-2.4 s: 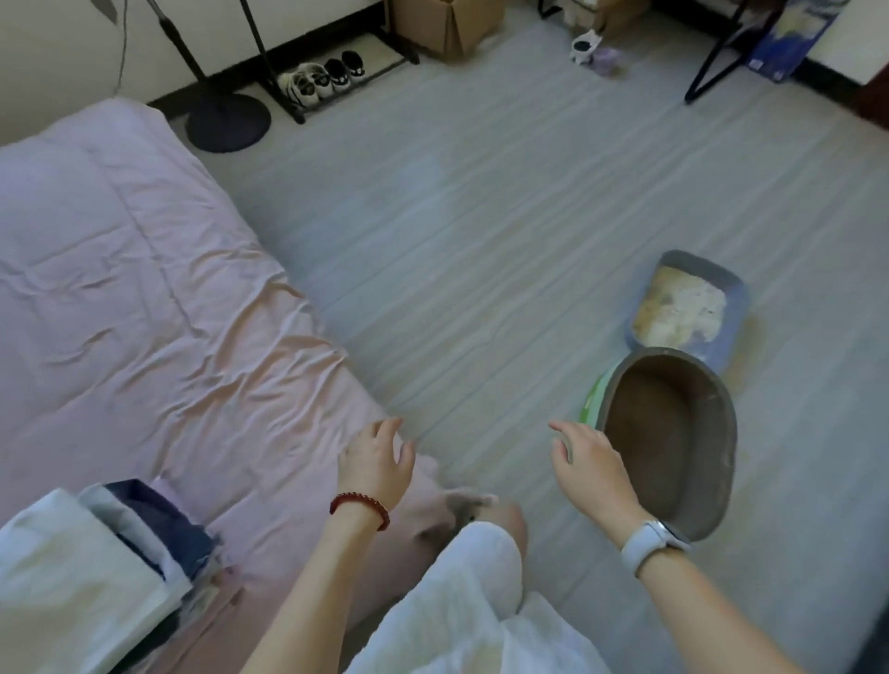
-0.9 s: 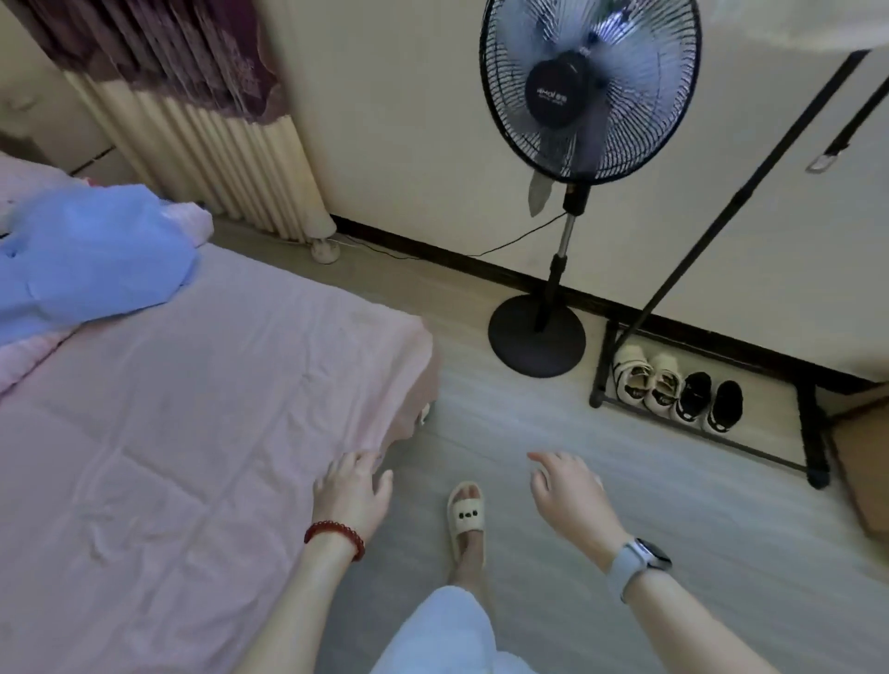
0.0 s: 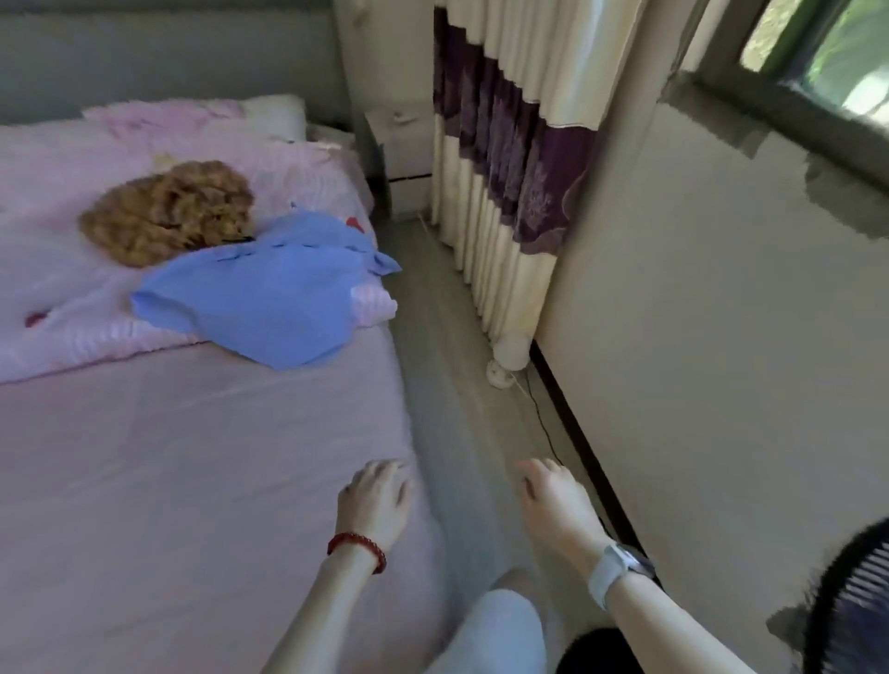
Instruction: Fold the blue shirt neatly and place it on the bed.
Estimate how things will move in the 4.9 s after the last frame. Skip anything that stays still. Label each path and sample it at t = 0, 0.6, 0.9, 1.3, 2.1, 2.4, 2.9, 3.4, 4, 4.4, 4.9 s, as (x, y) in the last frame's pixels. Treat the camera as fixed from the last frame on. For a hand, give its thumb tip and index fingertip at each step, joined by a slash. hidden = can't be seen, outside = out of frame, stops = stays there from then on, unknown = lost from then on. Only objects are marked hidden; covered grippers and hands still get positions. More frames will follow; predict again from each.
light blue button-up shirt: (271, 292) (271, 292) (271, 292) (271, 292) (282, 255) (201, 254) outside (48, 254) (49, 312) (95, 302) (132, 370)
left hand: (404, 476)/(402, 454) (317, 289)/(308, 286) (278, 242)/(270, 244) (253, 244)/(244, 239) (225, 229)/(222, 246) (51, 199)/(61, 202) outside outside outside outside outside
right hand: (527, 474)/(523, 481) (408, 269)/(400, 271) (341, 223)/(334, 222) (278, 212)/(269, 206) (237, 210)/(222, 217) (85, 173)/(68, 178) outside outside outside outside outside

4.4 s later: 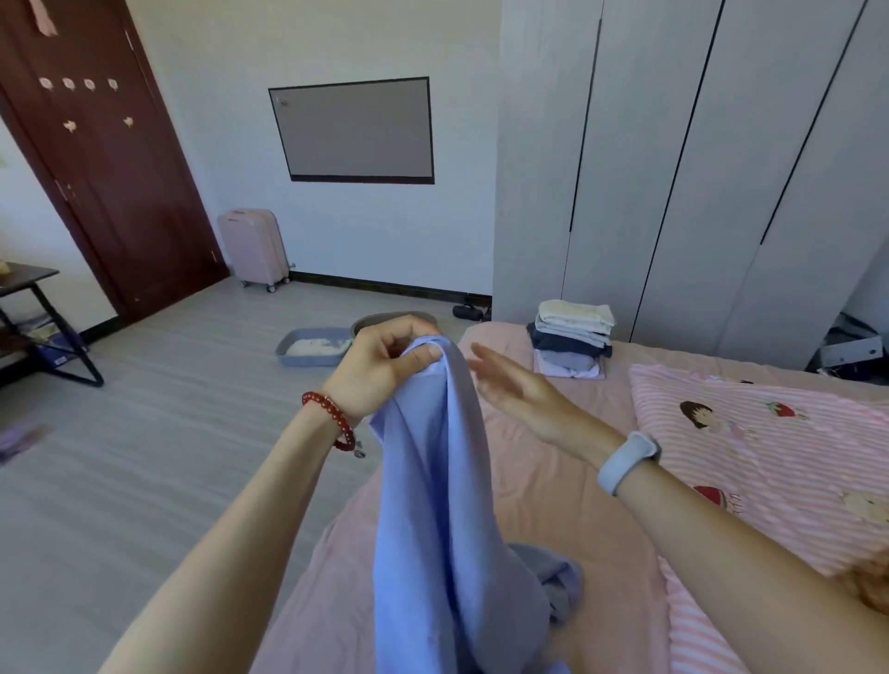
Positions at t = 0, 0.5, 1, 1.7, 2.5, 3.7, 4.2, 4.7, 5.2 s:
light blue button-up shirt: (444, 528) (432, 553) (459, 545) (516, 502) (489, 631) (504, 673) (605, 672) (606, 646) outside
left hand: (434, 349)/(443, 348) (342, 438)/(353, 387) (382, 362)/(399, 357) (358, 393)/(363, 397) (458, 598)/(441, 553) (598, 649)/(619, 648) (695, 519)/(679, 515) (534, 325)/(514, 328) (261, 409)/(263, 397)
right hand: (475, 388)/(467, 353) (481, 416)/(495, 432) (512, 493)/(536, 497) (493, 335)/(497, 342) (533, 605)/(541, 571) outside/(622, 657) (747, 630)/(745, 630) (805, 445)/(825, 422) (629, 587)/(610, 555)

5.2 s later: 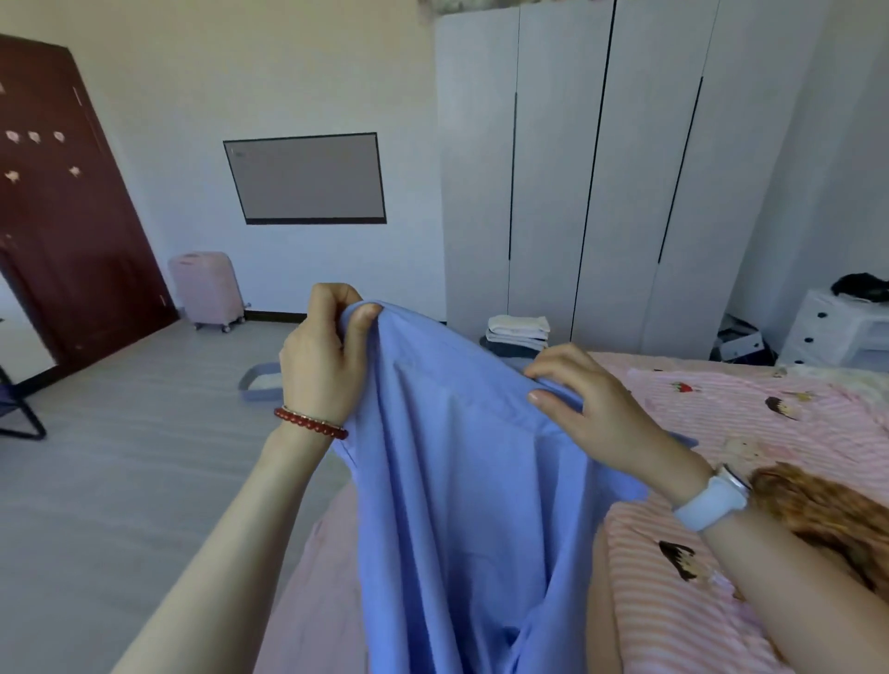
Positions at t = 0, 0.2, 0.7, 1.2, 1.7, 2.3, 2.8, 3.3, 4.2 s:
light blue button-up shirt: (465, 500) (455, 550) (469, 642) (455, 519) (444, 510) (450, 540) (446, 563) (430, 580) (462, 606)
left hand: (363, 301)/(355, 304) (351, 360)/(344, 359) (221, 484)/(208, 489) (245, 333)/(224, 342) (378, 409)/(368, 408) (403, 461)/(397, 462) (372, 549)/(358, 549) (346, 595)/(343, 602) outside
right hand: (530, 391)/(521, 379) (528, 439)/(525, 438) (504, 460)/(506, 474) (494, 321)/(500, 321) (489, 408)/(498, 417) (503, 457)/(504, 456) (415, 560)/(407, 559) (362, 554)/(373, 553) (474, 607)/(469, 602)

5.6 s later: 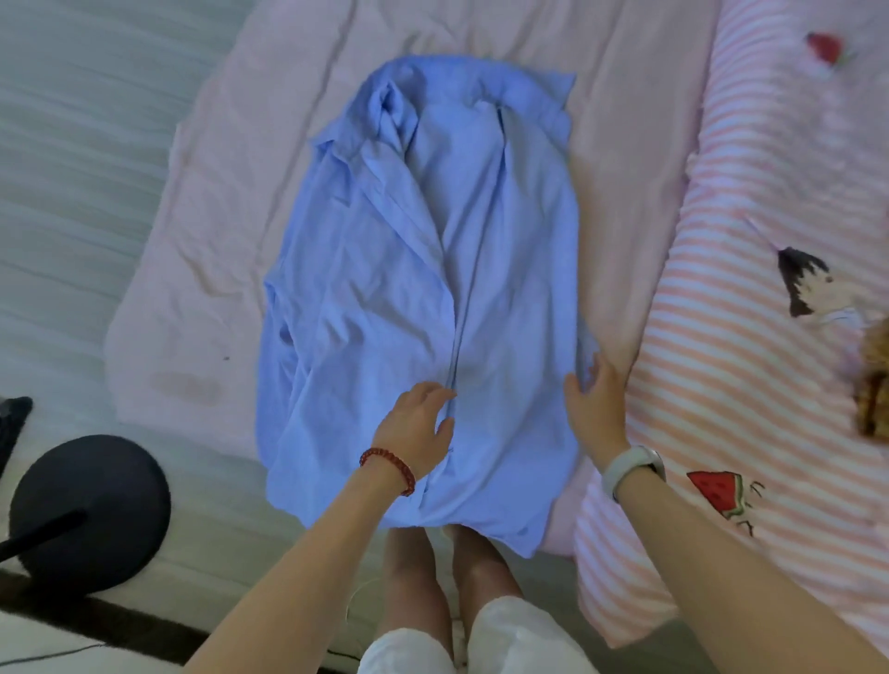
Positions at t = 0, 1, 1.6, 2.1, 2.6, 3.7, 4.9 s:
light blue button-up shirt: (431, 306) (427, 297) (410, 296) (408, 307) (415, 309) (416, 247) (403, 219)
left hand: (447, 409)/(451, 379) (464, 349)/(454, 342) (423, 356)/(431, 355) (392, 384)/(393, 386) (409, 222)/(409, 215) (415, 98)/(418, 88) (393, 166)/(400, 156)
right hand: (567, 377)/(577, 361) (470, 441)/(453, 402) (492, 553)/(496, 545) (427, 516)/(425, 483) (538, 250)/(532, 237) (509, 114)/(515, 121) (476, 143)/(463, 125)

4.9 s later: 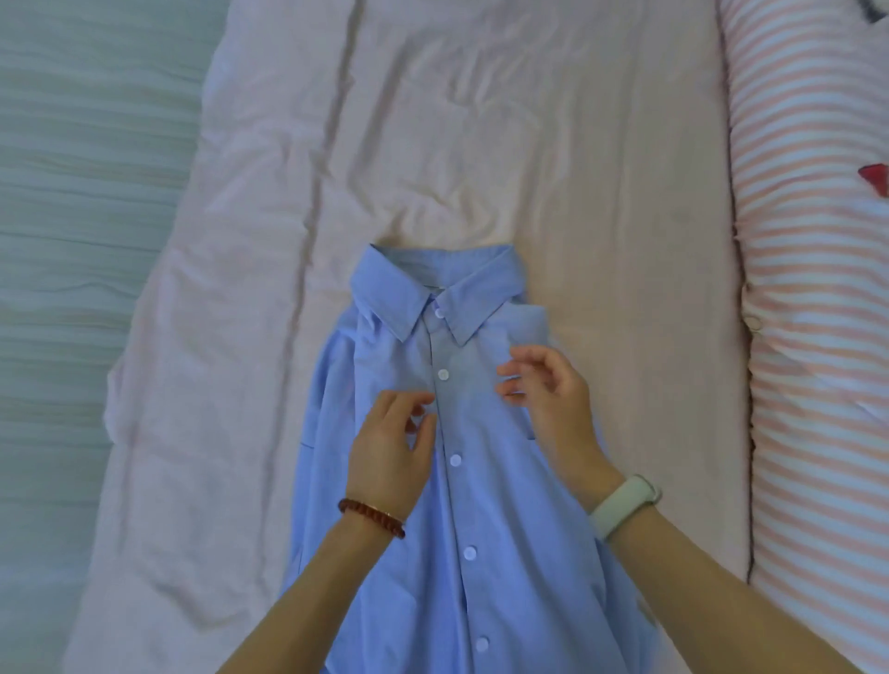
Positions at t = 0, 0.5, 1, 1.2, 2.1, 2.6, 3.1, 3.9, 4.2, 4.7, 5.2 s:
light blue button-up shirt: (458, 493) (462, 534) (528, 585) (571, 620) (594, 560) (582, 509) (631, 515) (510, 550) (510, 550) (512, 566) (488, 543)
left hand: (426, 413)/(432, 396) (510, 572)/(514, 502) (503, 524)/(502, 476) (539, 491)/(507, 464) (869, 475)/(851, 480) outside/(880, 481) outside (720, 606)/(688, 558) outside/(492, 653) outside outside
right hand: (525, 366)/(511, 358) (617, 576)/(613, 583) (831, 484)/(836, 488) outside/(876, 486) outside outside outside outside outside outside outside

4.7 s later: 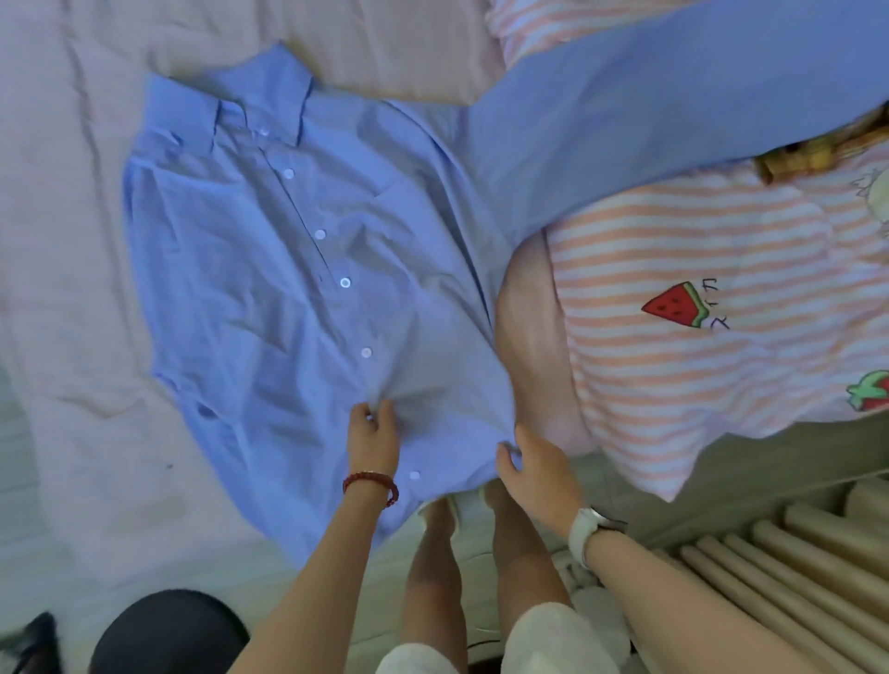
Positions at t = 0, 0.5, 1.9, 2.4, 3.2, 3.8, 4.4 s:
light blue button-up shirt: (340, 299) (331, 300) (334, 291) (332, 303) (324, 264) (329, 271) (359, 183)
left hand: (385, 402)/(384, 420) (380, 462)/(375, 468) (373, 372)/(369, 326) (324, 265)/(308, 224) (273, 177)/(272, 195) (263, 185)/(236, 152) (666, 123)/(670, 63)
right hand: (499, 443)/(509, 450) (509, 423)/(504, 417) (498, 271)/(493, 245) (434, 252)/(434, 239) (261, 73)/(255, 76) (412, 184)/(394, 149) (870, 90)/(877, 100)

